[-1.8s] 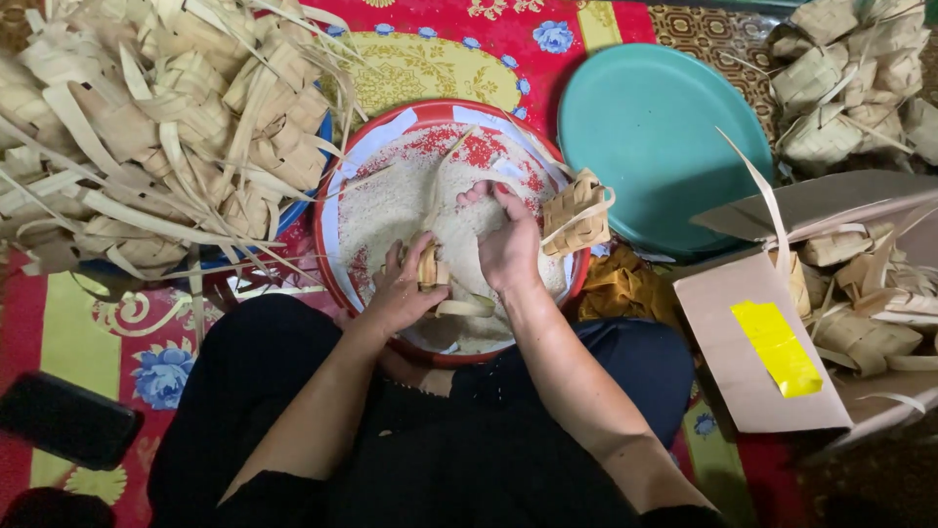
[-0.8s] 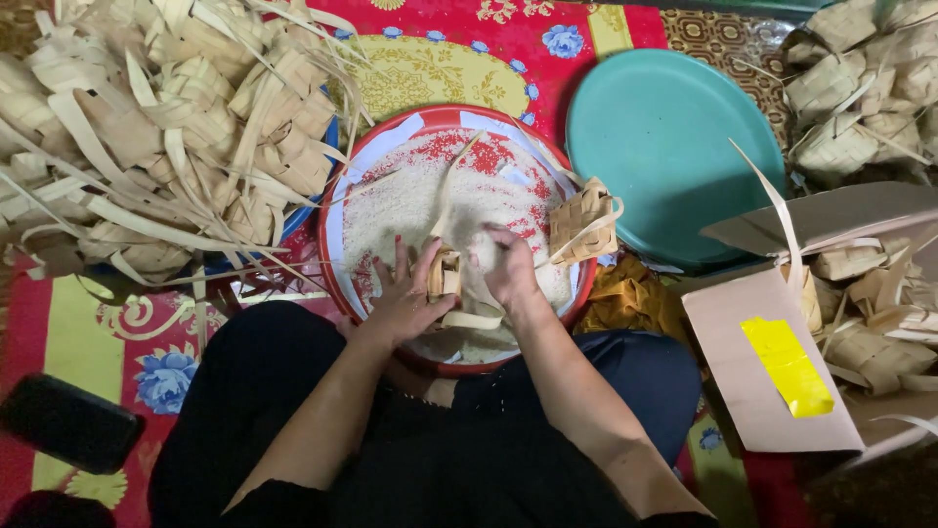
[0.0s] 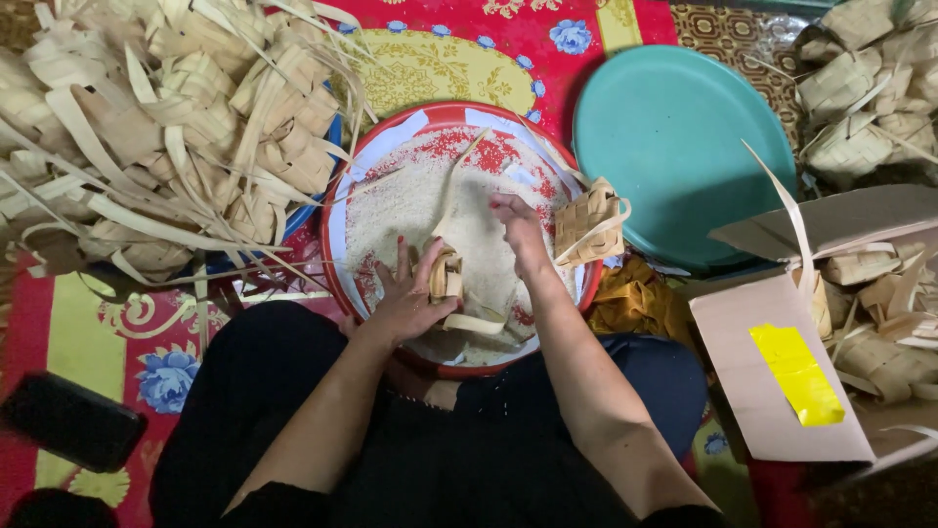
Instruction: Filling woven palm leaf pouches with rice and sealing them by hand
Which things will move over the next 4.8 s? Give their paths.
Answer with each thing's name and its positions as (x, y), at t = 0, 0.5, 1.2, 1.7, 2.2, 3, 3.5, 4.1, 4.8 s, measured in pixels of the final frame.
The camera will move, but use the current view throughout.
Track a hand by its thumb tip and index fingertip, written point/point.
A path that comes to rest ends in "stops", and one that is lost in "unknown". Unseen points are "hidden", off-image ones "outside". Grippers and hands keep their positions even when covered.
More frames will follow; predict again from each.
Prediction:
right hand: (495, 209)/(489, 198) (453, 258)/(441, 236) (501, 191)/(485, 197) (484, 280)/(492, 252) (485, 281)/(484, 254) (474, 259)/(468, 240) (460, 334)/(455, 297) (474, 263)/(467, 245) (466, 279)/(468, 252)

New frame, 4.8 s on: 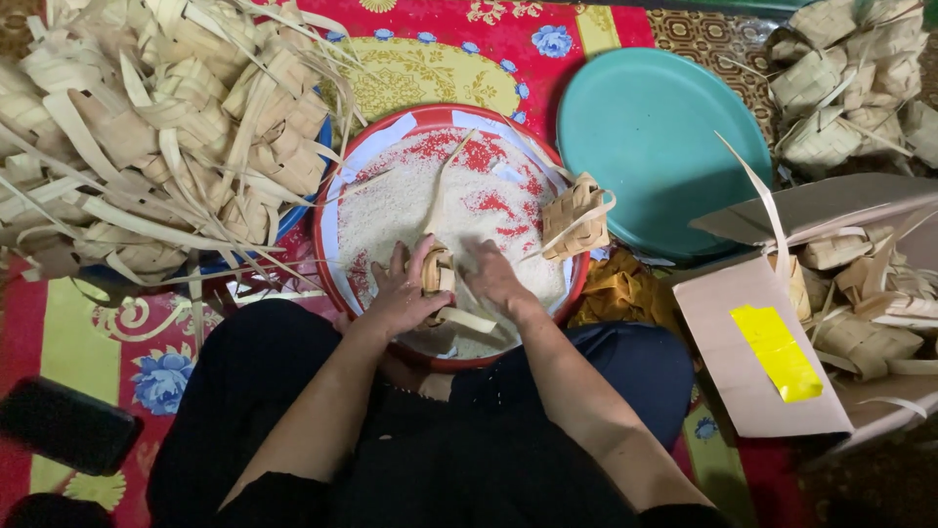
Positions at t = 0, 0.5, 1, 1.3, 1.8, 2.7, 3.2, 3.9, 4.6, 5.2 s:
right hand: (458, 274)/(459, 248) (476, 257)/(477, 244) (448, 255)/(445, 248) (449, 249)/(445, 243) (446, 257)/(436, 245) stops

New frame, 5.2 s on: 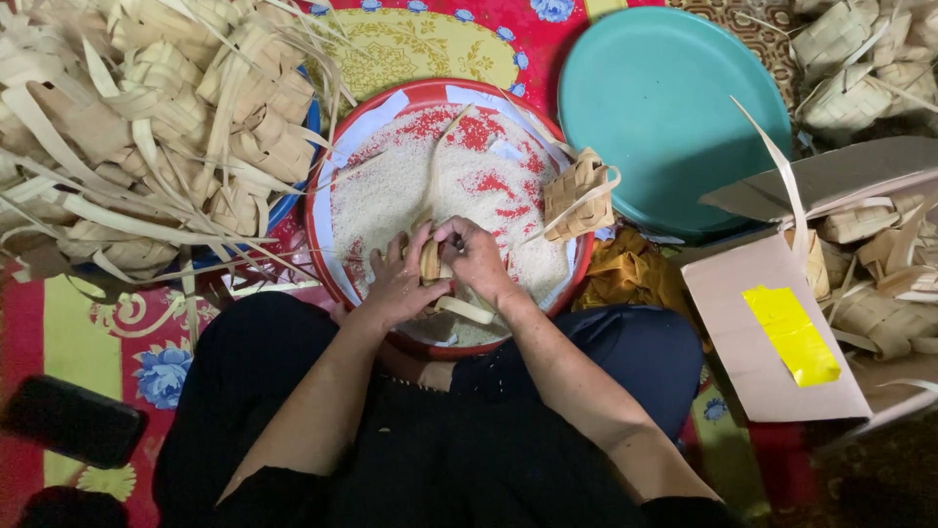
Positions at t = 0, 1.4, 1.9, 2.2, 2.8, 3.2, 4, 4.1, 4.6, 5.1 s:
right hand: (440, 250)/(434, 239) (442, 249)/(435, 239) (444, 244)/(434, 231) (450, 246)/(441, 231) (438, 243)/(436, 235) (499, 225)/(495, 232) (450, 238)/(444, 231) (475, 226)/(468, 219) (454, 248)/(443, 217) (451, 248)/(445, 235)

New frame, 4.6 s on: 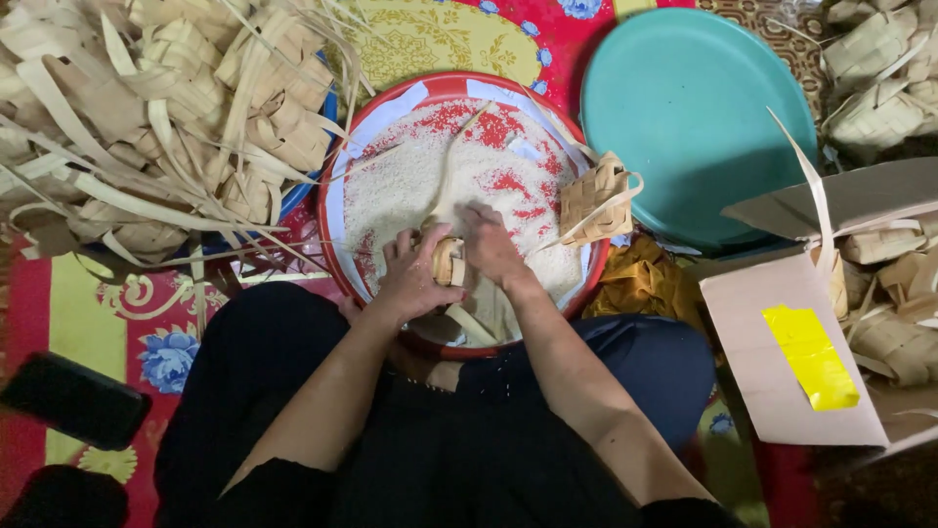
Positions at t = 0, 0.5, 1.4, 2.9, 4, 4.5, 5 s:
woven palm leaf pouch: (447, 263) (446, 263) (422, 241) (453, 254) stops
left hand: (465, 296)/(447, 231) (465, 298)/(446, 233) (441, 267)/(415, 206) (464, 276)/(461, 227) (467, 282)/(454, 232) (464, 289)/(455, 233) (474, 286)/(452, 231)
right hand: (467, 246)/(458, 214) (465, 247)/(459, 232) (489, 289)/(472, 271) (484, 241)/(482, 229) (458, 272)/(451, 241) (472, 250)/(465, 235) (473, 263)/(465, 254)

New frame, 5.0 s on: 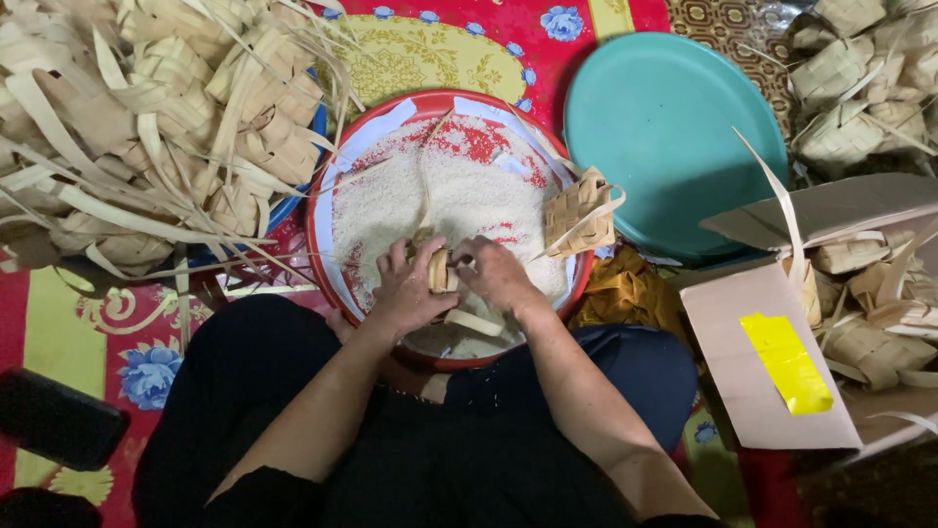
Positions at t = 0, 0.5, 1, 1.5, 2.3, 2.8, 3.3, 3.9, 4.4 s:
right hand: (460, 273)/(451, 264) (485, 298)/(482, 263) (465, 262)/(455, 252) (479, 239)/(477, 221) (468, 257)/(457, 246) (460, 288)/(472, 275) (456, 215)/(476, 187) (466, 253)/(455, 240) (455, 274)/(431, 258)

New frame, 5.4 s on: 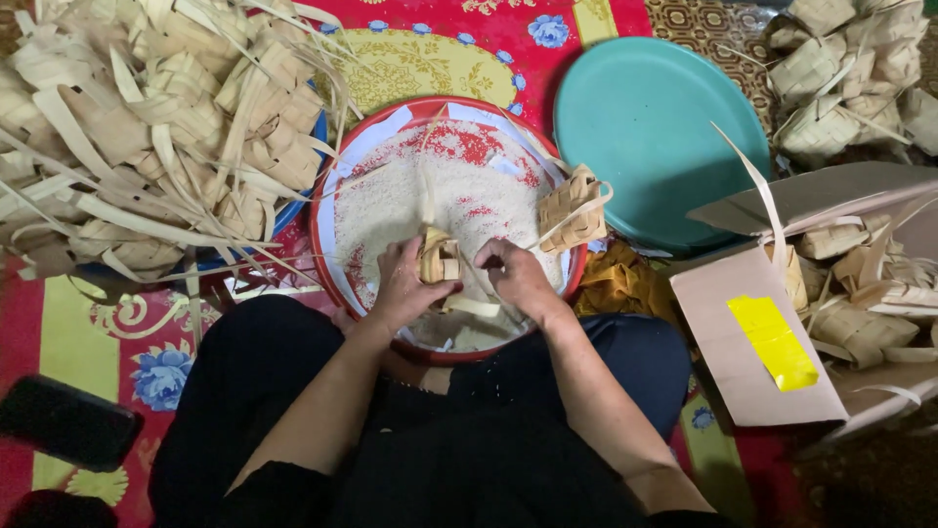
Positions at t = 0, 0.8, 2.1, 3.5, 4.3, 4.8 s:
woven palm leaf pouch: (438, 260) (425, 293) (433, 296) (416, 280) (451, 260) (454, 255)
left hand: (458, 291)/(424, 242) (421, 243)/(415, 259) (415, 236)/(421, 254) (386, 237)/(389, 223) (433, 253)/(397, 226) (438, 245)/(438, 242)
right hand: (491, 276)/(477, 264) (442, 276)/(436, 277) (443, 285)/(444, 290) (446, 308)/(435, 310) (459, 254)/(471, 252) (478, 242)/(483, 225)

